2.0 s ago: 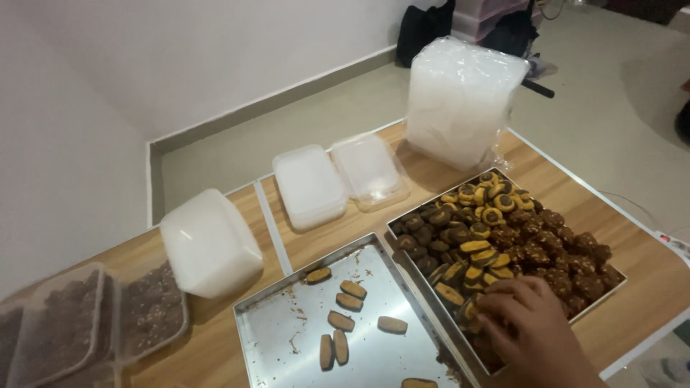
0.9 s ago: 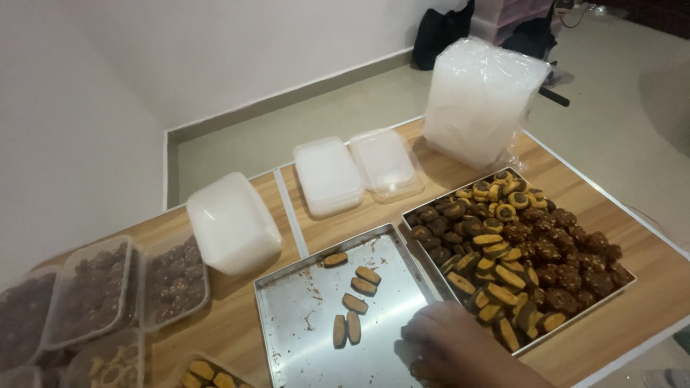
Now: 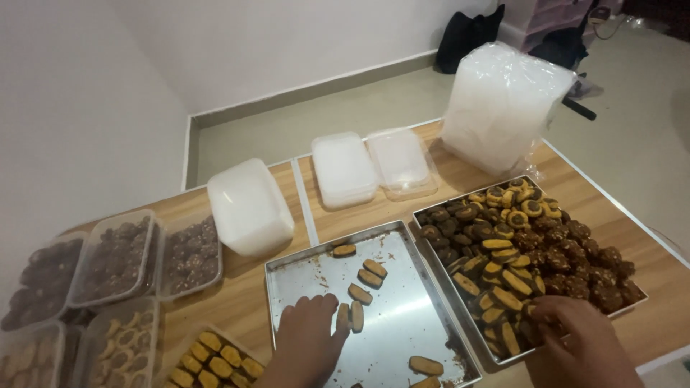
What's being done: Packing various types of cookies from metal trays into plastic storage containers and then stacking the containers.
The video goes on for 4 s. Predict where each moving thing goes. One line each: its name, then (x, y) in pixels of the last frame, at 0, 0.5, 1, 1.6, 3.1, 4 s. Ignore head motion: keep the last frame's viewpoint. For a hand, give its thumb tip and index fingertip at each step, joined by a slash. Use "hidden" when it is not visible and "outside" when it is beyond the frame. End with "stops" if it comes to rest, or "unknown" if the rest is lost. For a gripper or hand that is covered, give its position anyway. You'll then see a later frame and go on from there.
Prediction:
oblong yellow chocolate-edged cookie: (343, 317) (344, 308) (447, 282) (468, 282) (472, 287) hidden
oblong yellow chocolate-edged cookie: (426, 365) (423, 366) hidden hidden (524, 270) hidden
left hand: (342, 313)/(336, 319) (339, 314)/(338, 314) (438, 294)/(439, 277) (453, 288)/(466, 275) (449, 293)/(469, 283) (369, 315)/(358, 311)
right hand: (539, 332)/(532, 313) (430, 377)/(422, 349) (419, 373)/(418, 368) (421, 374)/(419, 371) (525, 279)/(526, 269) (414, 384)/(423, 375)

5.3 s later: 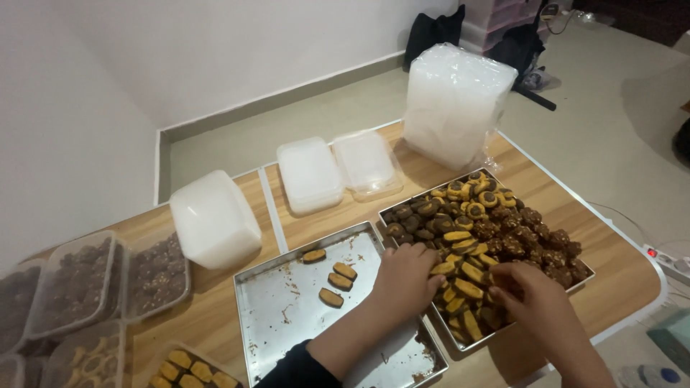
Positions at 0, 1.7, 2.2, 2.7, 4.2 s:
clear plastic lid: (367, 164) (367, 155) (346, 154) (288, 272) (286, 271)
right hand: (493, 293)/(491, 275) (367, 193)/(370, 189) (375, 147)/(382, 152) (354, 241)/(357, 244) (345, 248)/(351, 225)

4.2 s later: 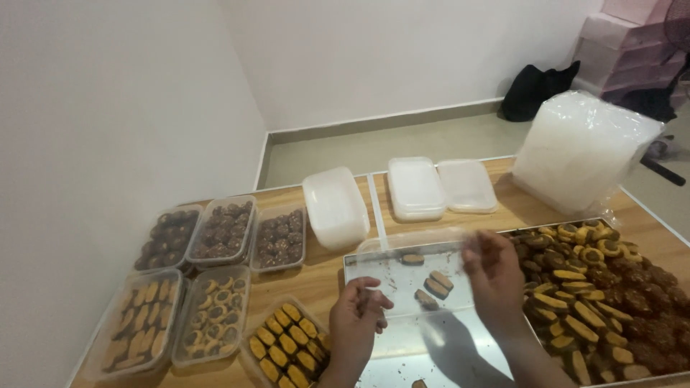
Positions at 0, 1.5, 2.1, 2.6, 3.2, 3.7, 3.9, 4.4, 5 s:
clear plastic lid: (415, 259) (397, 266) (348, 323) (293, 345) (304, 352) (299, 354) (302, 356) (299, 350) (299, 345)
plastic container of oblong yellow cookies: (287, 347) (287, 347) (287, 347) (287, 347) (287, 347) (265, 363) (264, 361) (268, 358) (271, 355)
left hand: (376, 294)/(378, 284) (376, 301)/(365, 273) (291, 296)/(288, 275) (246, 359)/(224, 334) (277, 361)/(256, 338) (292, 373)/(258, 344) (301, 381)/(257, 347) outside/(258, 368) outside/(260, 363)
right hand: (463, 256)/(474, 237) (424, 279)/(427, 255) (394, 295)/(381, 270) (328, 320)/(316, 315) (346, 331)/(329, 307) (340, 372)/(284, 311) (347, 372)/(283, 316) (333, 324)/(315, 289) (329, 314)/(320, 299)

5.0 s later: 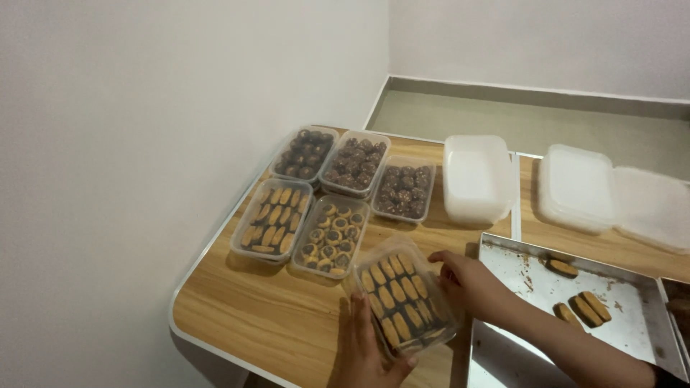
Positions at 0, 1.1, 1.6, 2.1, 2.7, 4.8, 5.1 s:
clear plastic lid: (400, 295) (404, 297) (398, 293) (397, 292) (407, 303) (327, 240) (331, 239)
plastic container of oblong yellow cookies: (400, 300) (404, 302) (399, 298) (397, 297) (407, 307) (326, 245) (332, 243)
left hand: (417, 352)/(360, 294) (412, 348)/(373, 293) (410, 351)/(371, 292) (411, 348)/(371, 289) (313, 262)/(319, 272) unknown
right hand: (438, 279)/(430, 261) (432, 289)/(405, 258) (455, 343)/(392, 265) (454, 344)/(393, 260) (430, 283)/(418, 253) (323, 253)/(318, 235) (306, 266)/(294, 249)

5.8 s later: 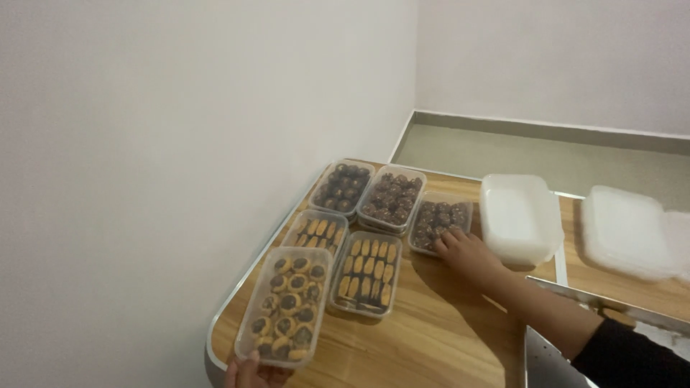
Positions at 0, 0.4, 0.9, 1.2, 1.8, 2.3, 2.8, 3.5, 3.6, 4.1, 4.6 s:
plastic container of round chocolate-centred cookies: (287, 306) (281, 306) (278, 305) (299, 291) (366, 264) (368, 254) stops
plastic container of nutty chocolate balls: (440, 225) (447, 241) (402, 260) (371, 266) (368, 282) (365, 298) stops
left hand: (274, 349)/(250, 359) (282, 358)/(254, 355) (251, 353)/(252, 340) (273, 336)/(271, 325) (341, 293)/(343, 297) (350, 287)/(342, 310) (336, 291)/(333, 301) (326, 293)/(330, 302) (327, 292)/(330, 300) (334, 291)/(339, 310) (343, 287)/(350, 315)
right hand: (452, 259)/(439, 245) (462, 275)/(453, 271) (418, 307)/(405, 292) (382, 310)/(378, 302) (400, 264)/(400, 252) (391, 263)/(401, 249) (385, 268)/(391, 268) (387, 263)/(399, 267) stops

